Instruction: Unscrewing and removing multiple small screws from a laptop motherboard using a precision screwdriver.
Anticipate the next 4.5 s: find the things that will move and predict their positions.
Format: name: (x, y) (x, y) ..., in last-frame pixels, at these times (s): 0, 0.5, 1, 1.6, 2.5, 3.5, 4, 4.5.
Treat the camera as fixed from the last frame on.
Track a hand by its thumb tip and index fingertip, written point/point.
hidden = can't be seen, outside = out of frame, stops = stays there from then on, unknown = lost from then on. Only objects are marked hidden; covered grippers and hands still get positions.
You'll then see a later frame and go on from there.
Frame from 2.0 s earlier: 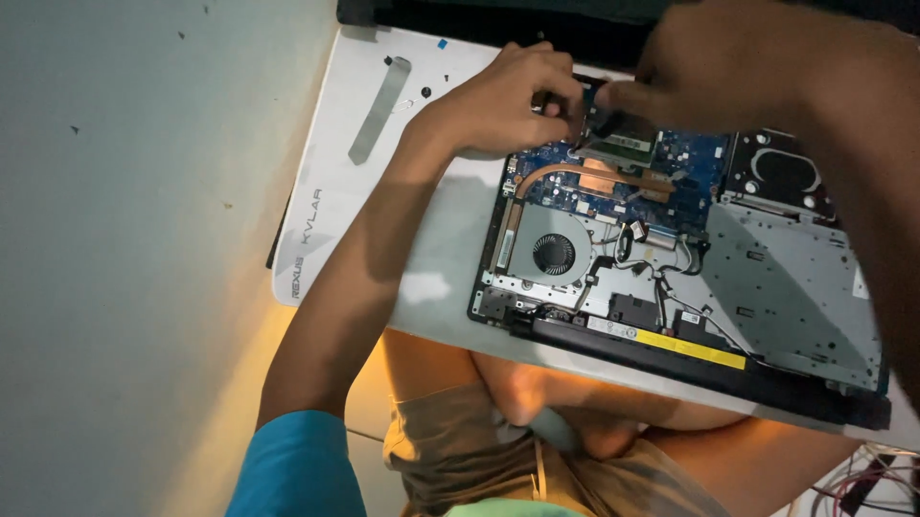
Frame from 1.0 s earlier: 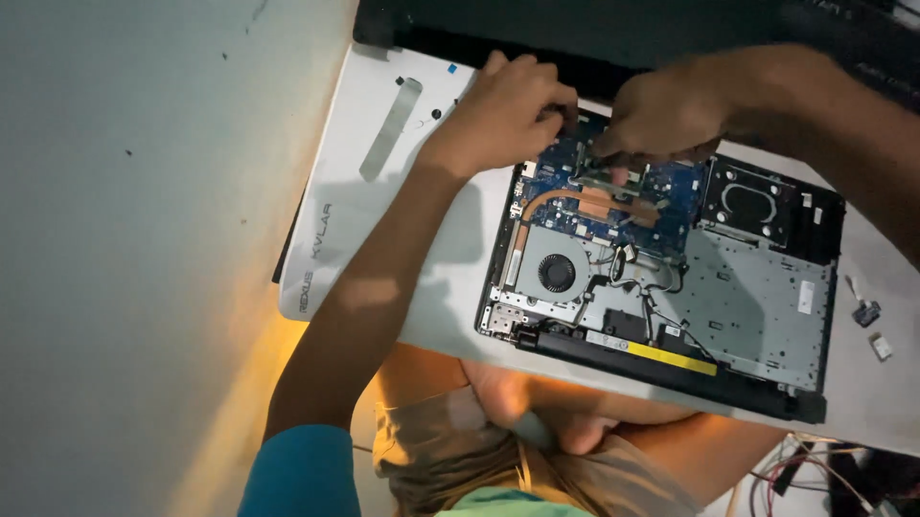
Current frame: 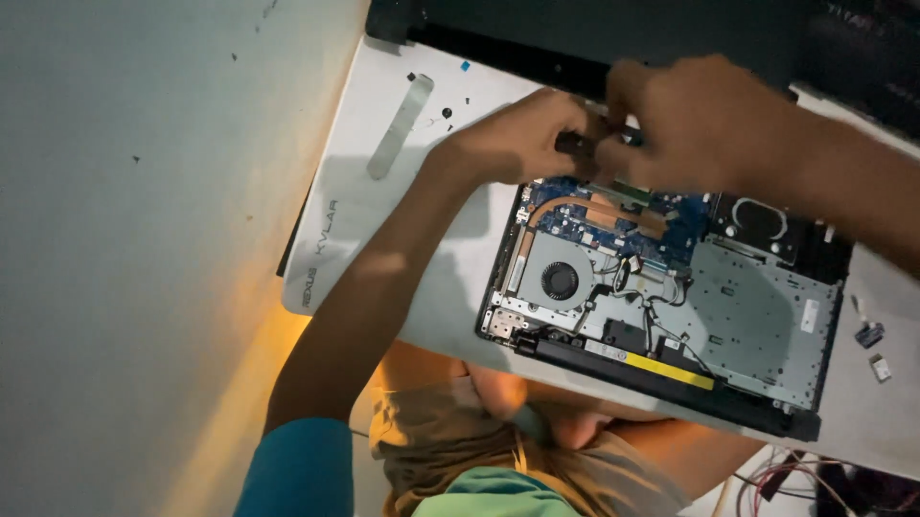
blue and black precision screwdriver: (618, 144) (615, 163) (620, 167) (627, 158) (637, 145) (614, 164) (612, 179) hidden
left hand: (589, 175)/(574, 169) (583, 195)/(581, 177) (575, 178)/(587, 172) (566, 162)/(582, 157) (598, 189)/(599, 177) (573, 152)/(587, 154) (575, 155)/(598, 158) (558, 216)/(571, 172)
right hand: (598, 167)/(630, 124) (613, 178)/(604, 175) (613, 174)/(628, 206) (608, 200)/(650, 192) (643, 143)/(663, 147) (625, 174)/(653, 187) (619, 194)/(632, 190) (622, 181)/(605, 177)

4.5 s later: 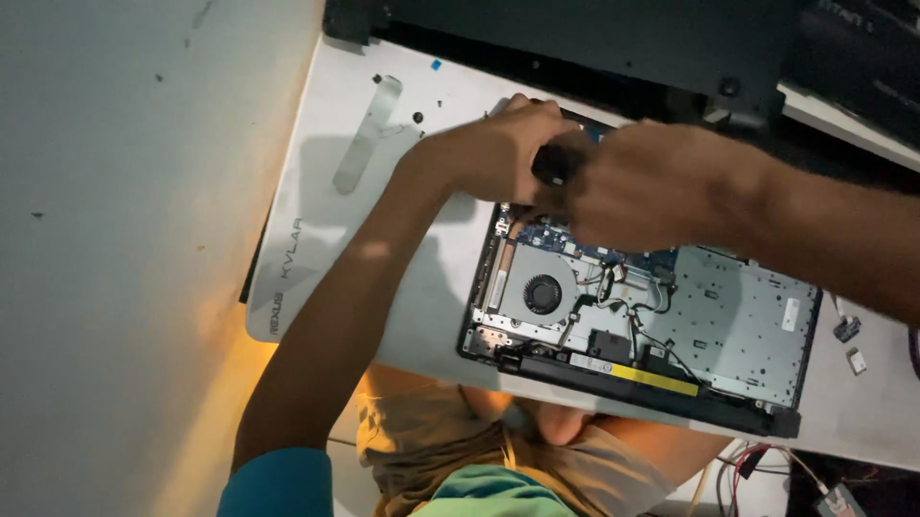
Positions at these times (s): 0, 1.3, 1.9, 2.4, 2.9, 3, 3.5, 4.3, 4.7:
left hand: (552, 219)/(566, 172) (564, 166)/(593, 152) (588, 213)/(587, 174) (587, 199)/(573, 191) (570, 189)/(577, 168) (573, 179)/(571, 165) (563, 187)/(563, 159) (559, 146)/(582, 148) (566, 143)/(574, 139)
right hand: (620, 185)/(601, 180) (603, 163)/(630, 212) (650, 176)/(574, 179) (607, 179)/(645, 203) (613, 184)/(632, 199) (607, 188)/(647, 212) (658, 194)/(597, 182) (654, 178)/(651, 153) (641, 179)/(620, 139)

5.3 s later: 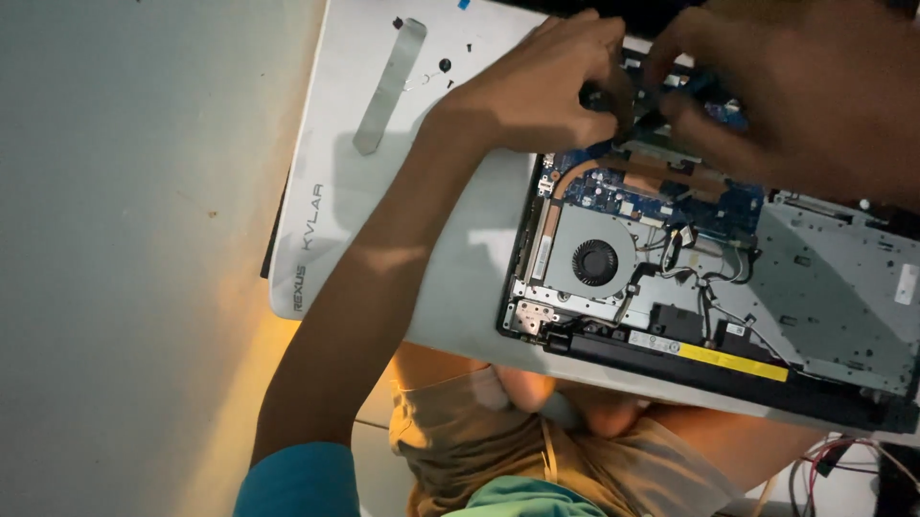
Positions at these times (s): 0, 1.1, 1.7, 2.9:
blue and black precision screwdriver: (666, 109) (702, 70) (694, 80) (697, 82)
left hand: (603, 125)/(611, 124) (581, 58)/(575, 61) (575, 41)/(594, 42) (616, 102)/(605, 67)
right hand: (696, 101)/(681, 67) (706, 102)/(708, 68) (687, 73)/(702, 133) (721, 82)/(689, 32)

